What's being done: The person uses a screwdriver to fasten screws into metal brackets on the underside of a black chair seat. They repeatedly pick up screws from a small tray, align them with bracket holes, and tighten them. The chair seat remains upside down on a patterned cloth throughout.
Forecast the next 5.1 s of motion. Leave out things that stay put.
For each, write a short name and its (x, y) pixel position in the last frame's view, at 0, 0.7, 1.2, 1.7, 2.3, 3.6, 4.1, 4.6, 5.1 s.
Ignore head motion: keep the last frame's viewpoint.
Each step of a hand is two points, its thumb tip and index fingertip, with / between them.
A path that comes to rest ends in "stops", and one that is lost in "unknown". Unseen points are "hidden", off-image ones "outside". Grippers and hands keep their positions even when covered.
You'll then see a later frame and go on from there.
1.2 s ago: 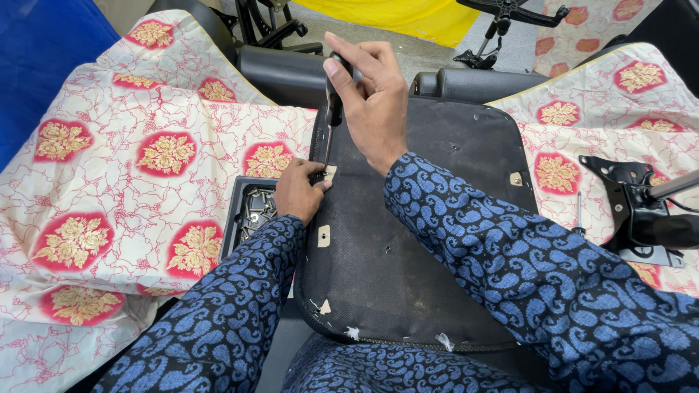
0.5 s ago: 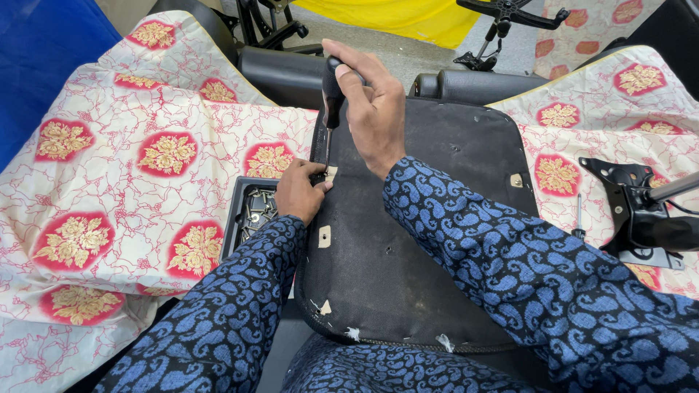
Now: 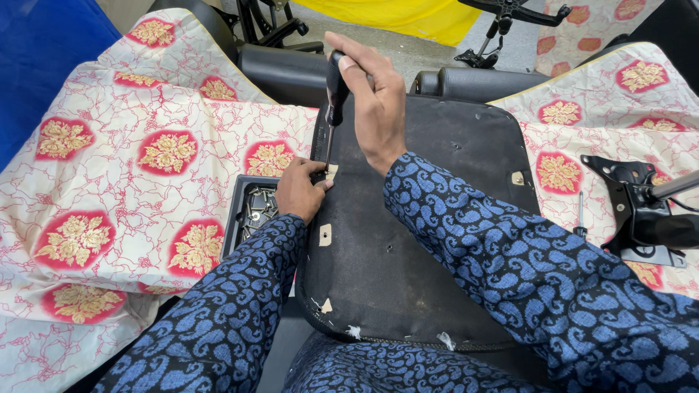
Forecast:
right hand: (340, 61)/(329, 39) (370, 46)/(348, 43) (358, 40)/(342, 38) (315, 64)/(322, 47) (325, 59)/(327, 37) (339, 60)/(326, 37) (332, 64)/(330, 35) (335, 65)/(331, 39) (335, 66)/(337, 36)

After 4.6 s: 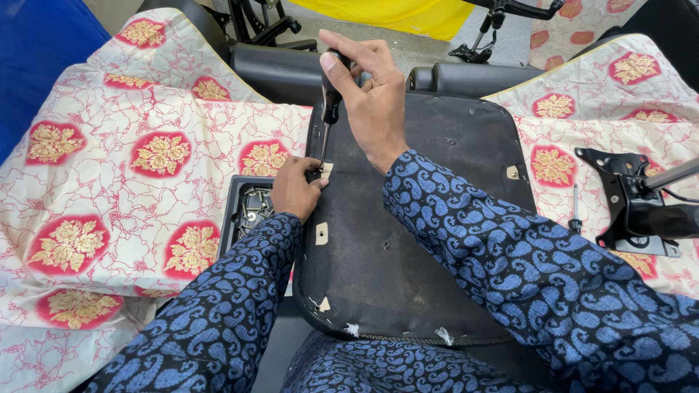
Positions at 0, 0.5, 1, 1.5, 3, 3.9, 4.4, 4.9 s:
right hand: (329, 64)/(325, 38) (329, 65)/(330, 34) (323, 70)/(329, 40) (326, 66)/(329, 45) (326, 70)/(325, 50) (343, 69)/(329, 41) (336, 69)/(334, 40) (335, 71)/(333, 42)

